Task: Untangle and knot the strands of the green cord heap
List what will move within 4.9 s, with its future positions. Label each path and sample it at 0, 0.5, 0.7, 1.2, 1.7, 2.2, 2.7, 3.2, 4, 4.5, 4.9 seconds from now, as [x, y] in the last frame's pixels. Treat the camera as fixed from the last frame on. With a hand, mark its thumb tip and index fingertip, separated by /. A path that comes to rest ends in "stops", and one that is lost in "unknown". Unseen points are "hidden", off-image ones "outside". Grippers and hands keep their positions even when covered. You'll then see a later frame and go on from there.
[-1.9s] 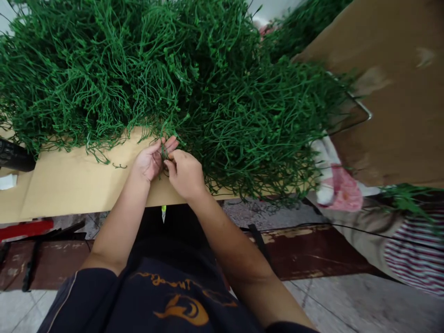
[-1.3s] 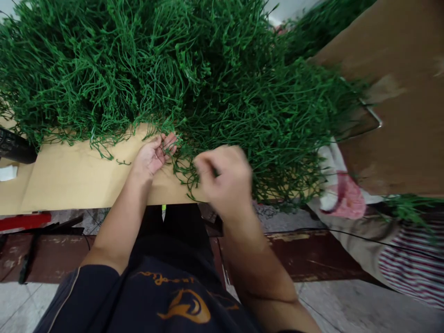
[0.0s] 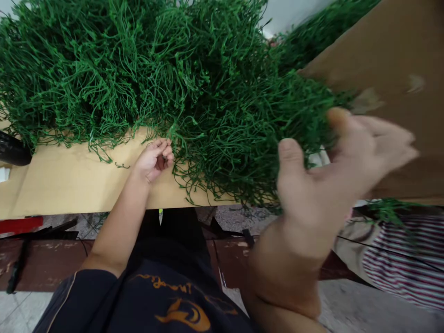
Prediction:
tangled bunch of green strands: [171, 142] [173, 148] [175, 148] [168, 153] [153, 146] [161, 151] [162, 152] [158, 151] [155, 149] [165, 151] [164, 152]
left hand: [170, 145]/[168, 144] [177, 153]/[171, 160] [172, 149]/[169, 156] [174, 140]/[175, 141] [151, 131]/[153, 134] [165, 137]/[166, 140] [163, 135]/[164, 139] [159, 132]/[161, 136] [154, 131]/[157, 135] [167, 139]/[176, 137] [168, 135]/[171, 139]
right hand: [268, 149]/[291, 122] [179, 150]/[178, 150] [179, 152]/[178, 161] [163, 170]/[162, 174] [147, 219]/[147, 226] [198, 159]/[205, 138] [169, 156]/[172, 163] [186, 156]/[186, 166] [152, 194]/[151, 204] [164, 153]/[171, 157] [165, 159]/[171, 168]

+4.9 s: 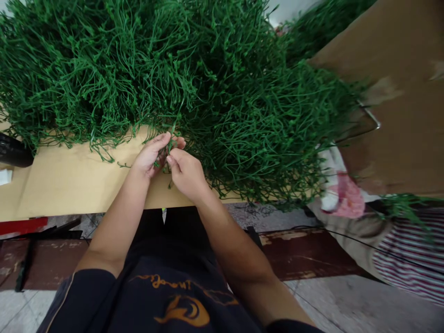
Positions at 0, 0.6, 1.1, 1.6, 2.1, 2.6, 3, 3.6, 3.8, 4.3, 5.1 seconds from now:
tangled bunch of green strands: [166, 151] [163, 152] [166, 153] [164, 153] [175, 156] [150, 148] [170, 150] [172, 154] [149, 143] [169, 151] [174, 158]
forked green plastic strand: hidden hidden hidden hidden [192, 162] [142, 229] hidden hidden hidden hidden hidden
green plastic strand: hidden hidden hidden hidden hidden hidden hidden [176, 172] [124, 229] hidden hidden
left hand: [170, 133]/[174, 137] [159, 132]/[166, 134] [166, 139]/[166, 139] [162, 135]/[166, 137] [173, 138]/[179, 137] [152, 133]/[153, 133] [175, 140]/[173, 141] [177, 142]/[174, 144] [153, 129]/[153, 131] [172, 141]/[172, 139] [173, 145]/[170, 145]
right hand: [168, 158]/[175, 167] [178, 167]/[181, 179] [170, 155]/[169, 165] [176, 167]/[179, 180] [189, 165]/[187, 178] [166, 222]/[162, 234] [273, 143]/[403, 67] [181, 167]/[183, 179] [162, 212]/[160, 225] [153, 171]/[169, 171] [172, 182]/[180, 193]

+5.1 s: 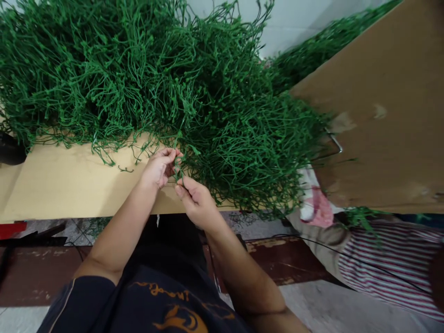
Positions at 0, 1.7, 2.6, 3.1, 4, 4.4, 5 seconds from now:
tangled bunch of green strands: [178, 165] [151, 185] [121, 151] [121, 147] [150, 154] [148, 159] [145, 158]
left hand: [176, 152]/[173, 152] [151, 188]/[145, 198] [117, 135]/[115, 144] [108, 132]/[106, 133] [143, 153]/[142, 162] [148, 156]/[146, 158] [142, 151]/[138, 156]

